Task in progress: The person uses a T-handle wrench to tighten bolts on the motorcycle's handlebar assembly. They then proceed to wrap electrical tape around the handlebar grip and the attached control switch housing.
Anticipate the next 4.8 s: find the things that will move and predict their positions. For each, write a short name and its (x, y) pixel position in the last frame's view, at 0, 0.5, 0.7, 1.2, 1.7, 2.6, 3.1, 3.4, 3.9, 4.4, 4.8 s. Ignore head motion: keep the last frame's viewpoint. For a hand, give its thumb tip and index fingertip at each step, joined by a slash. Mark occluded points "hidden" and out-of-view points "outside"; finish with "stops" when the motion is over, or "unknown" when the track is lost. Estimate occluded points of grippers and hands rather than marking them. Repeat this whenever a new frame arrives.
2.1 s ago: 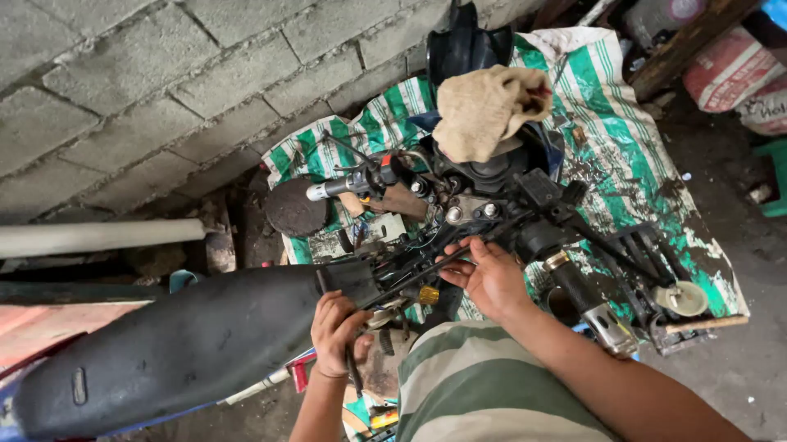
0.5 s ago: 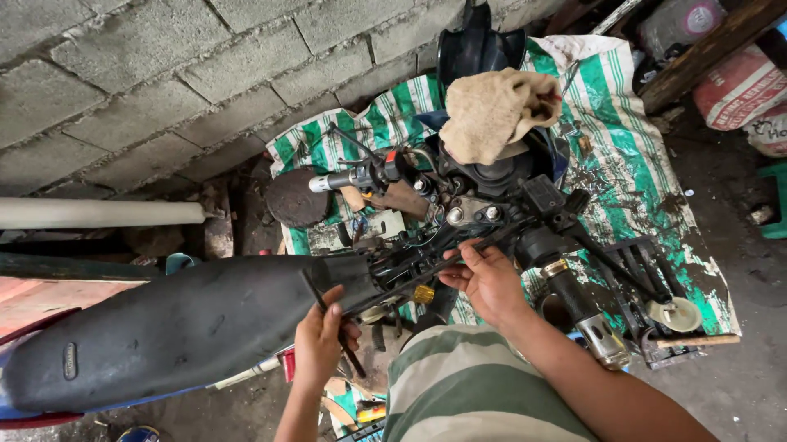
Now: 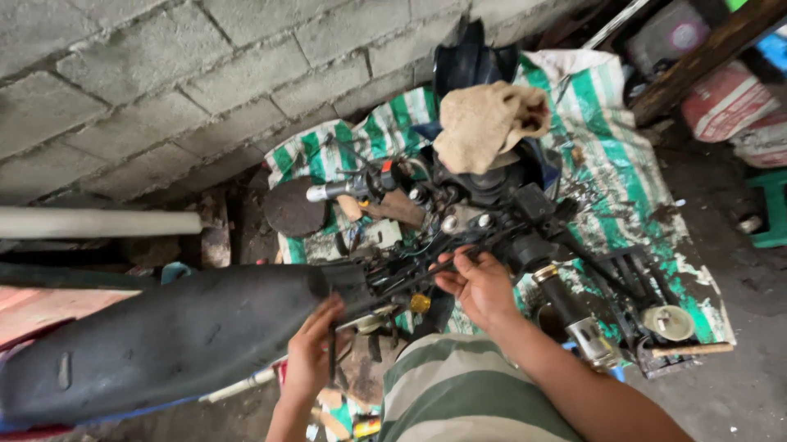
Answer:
black T-handle wrench: (403, 290) (397, 286) (396, 287) (393, 278) (398, 286) (388, 289) (395, 290) (395, 292) (399, 295) (390, 298) (402, 292)
left hand: (349, 333)/(341, 307) (312, 326)/(297, 285) (337, 327)/(327, 303) (320, 296)/(334, 297) (341, 322)/(342, 311) (325, 325)/(324, 312) (332, 328)/(335, 317) (326, 320)/(311, 296) (324, 315)/(342, 344) (300, 302)/(312, 318) (432, 311)/(421, 280)

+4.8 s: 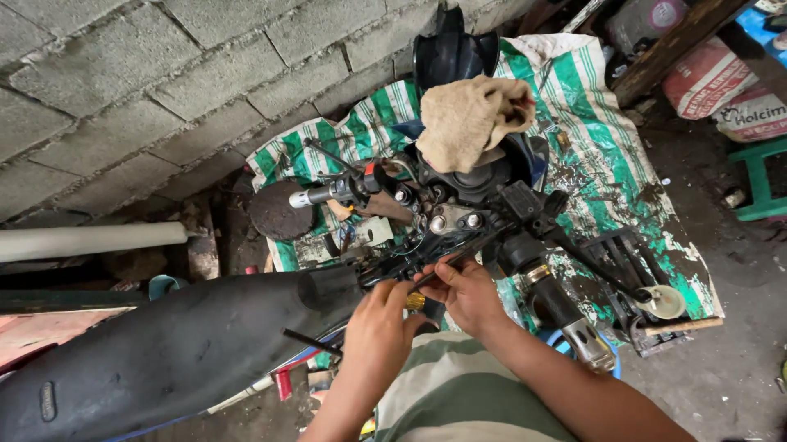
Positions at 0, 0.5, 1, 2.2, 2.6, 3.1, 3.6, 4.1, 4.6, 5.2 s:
black T-handle wrench: (391, 298) (393, 297) (297, 316) (391, 288) (390, 288) (394, 289) (396, 299) stops
left hand: (423, 317)/(410, 286) (417, 298)/(410, 292) (296, 309)/(295, 308) (418, 286)/(418, 284) (414, 281)/(408, 289) (425, 289)/(415, 289) (321, 347)/(339, 319) (359, 342)/(348, 308) (331, 302)/(350, 304) (340, 336)/(333, 314)
right hand: (439, 266)/(439, 265) (432, 270)/(433, 263) (441, 313)/(436, 301) (460, 268)/(449, 258) (457, 262)/(446, 256) (456, 263)/(449, 259) (454, 265)/(449, 263) (456, 259)/(449, 258) (449, 266)/(446, 260) (452, 269)/(450, 260)

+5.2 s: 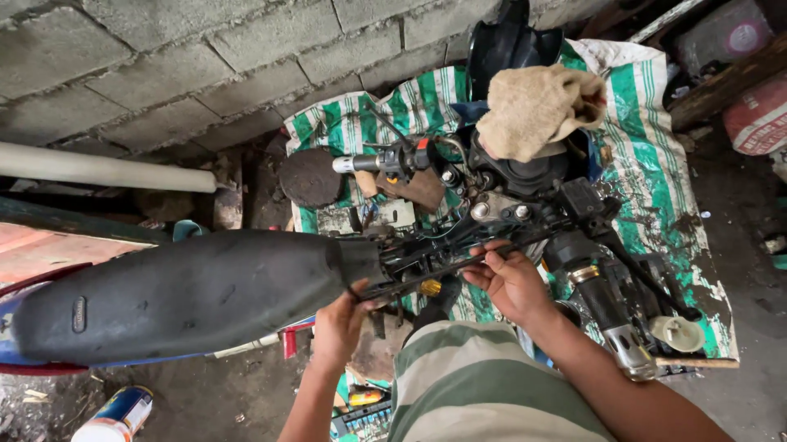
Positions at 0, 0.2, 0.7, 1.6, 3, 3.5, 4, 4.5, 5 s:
black T-handle wrench: (428, 275) (428, 271) (426, 267) (426, 265) (247, 275) (260, 250) stops
left hand: (368, 304)/(364, 282) (364, 292)/(345, 264) (361, 292)/(366, 296) (359, 290)/(364, 281) (222, 285)/(208, 287) (343, 243)/(346, 237) (533, 238)/(530, 225) (535, 236)/(527, 232) (535, 238)/(524, 239)
right hand: (489, 258)/(489, 249) (489, 256)/(486, 249) (490, 256)/(489, 254) (489, 255)/(485, 250) (519, 293)/(510, 291) (571, 327)/(560, 324) (682, 358)/(680, 361) (569, 239)/(566, 194) (538, 262)/(590, 187)

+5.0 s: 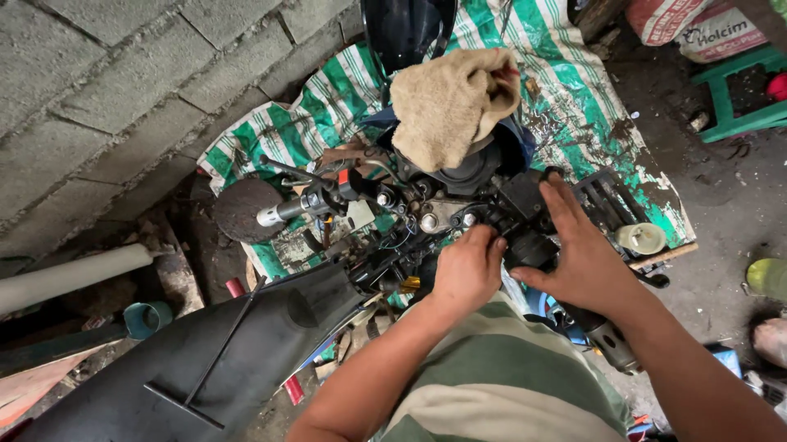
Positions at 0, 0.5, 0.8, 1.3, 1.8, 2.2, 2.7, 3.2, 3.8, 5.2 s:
left hand: (502, 243)/(491, 243) (505, 248)/(492, 242) (497, 236)/(495, 250) (500, 240)/(496, 251) (478, 253)/(485, 258) (489, 245)/(491, 247) (500, 241)/(494, 242) (499, 243)/(491, 249) (498, 241)/(494, 247) (496, 240)/(498, 245)
right hand: (515, 276)/(543, 183) (519, 277)/(540, 183) (517, 275)/(542, 183) (517, 273)/(547, 184) (516, 273)/(546, 186) (517, 272)/(549, 183) (518, 281)/(554, 185) (521, 280)/(545, 200) stops

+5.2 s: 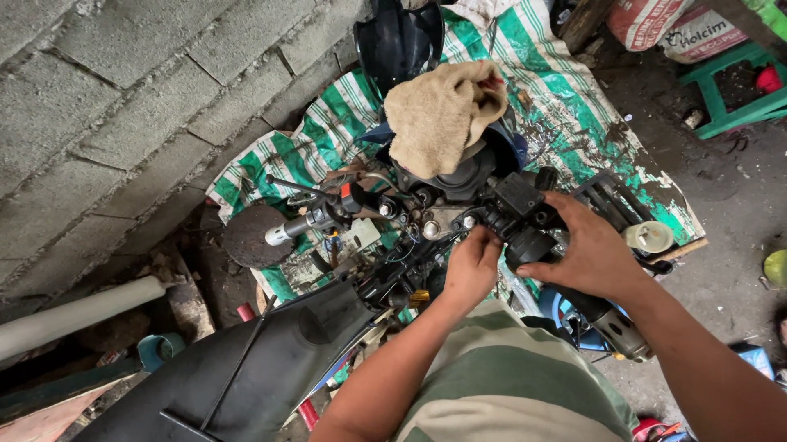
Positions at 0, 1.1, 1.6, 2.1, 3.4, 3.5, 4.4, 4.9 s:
left hand: (497, 241)/(499, 246) (493, 241)/(499, 252) (492, 239)/(497, 251) (491, 239)/(499, 255) (502, 226)/(498, 257) (502, 226)/(498, 258) (503, 224)/(479, 253) (485, 227)/(478, 262)
right hand: (522, 273)/(542, 196) (518, 273)/(541, 194) (521, 274)/(545, 196) (521, 274)/(545, 195) (569, 234)/(543, 197) (568, 234)/(544, 198) (565, 229)/(544, 198) (568, 227)/(552, 191)

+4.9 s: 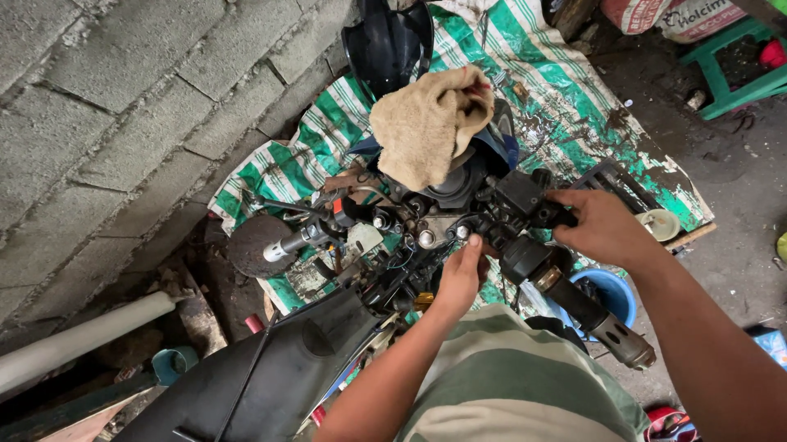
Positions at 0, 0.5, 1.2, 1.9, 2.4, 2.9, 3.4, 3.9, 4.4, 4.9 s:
black brake master cylinder with lever: (523, 195) (530, 191) (534, 188) (554, 190) (557, 181) (571, 184) (565, 193) (562, 214) (554, 225) (554, 225)
small black clamp bracket: hidden (495, 228) (487, 250) (471, 270) (509, 330) (498, 328) (530, 332) (574, 337) (579, 310) (521, 303)
motorcycle handlebar assembly: (443, 232) (443, 232) (443, 232) (446, 230) (450, 233) (461, 236) (469, 239) stops
left hand: (476, 237)/(471, 271) (505, 226)/(501, 263) (487, 238)/(484, 241) (453, 272)/(484, 260) (496, 349)/(525, 310) (478, 338)/(512, 310) (513, 341)/(545, 315) (573, 351)/(584, 327) (617, 357)/(596, 285) (529, 311)/(526, 287)
right hand: (561, 232)/(544, 195) (564, 230)/(551, 196) (561, 226)/(556, 190) (577, 231)/(569, 211) (576, 219)/(565, 196) (588, 219)/(583, 196) (585, 226)/(577, 202) (580, 246)/(560, 218) (601, 233)/(598, 202) (633, 265)/(625, 236)

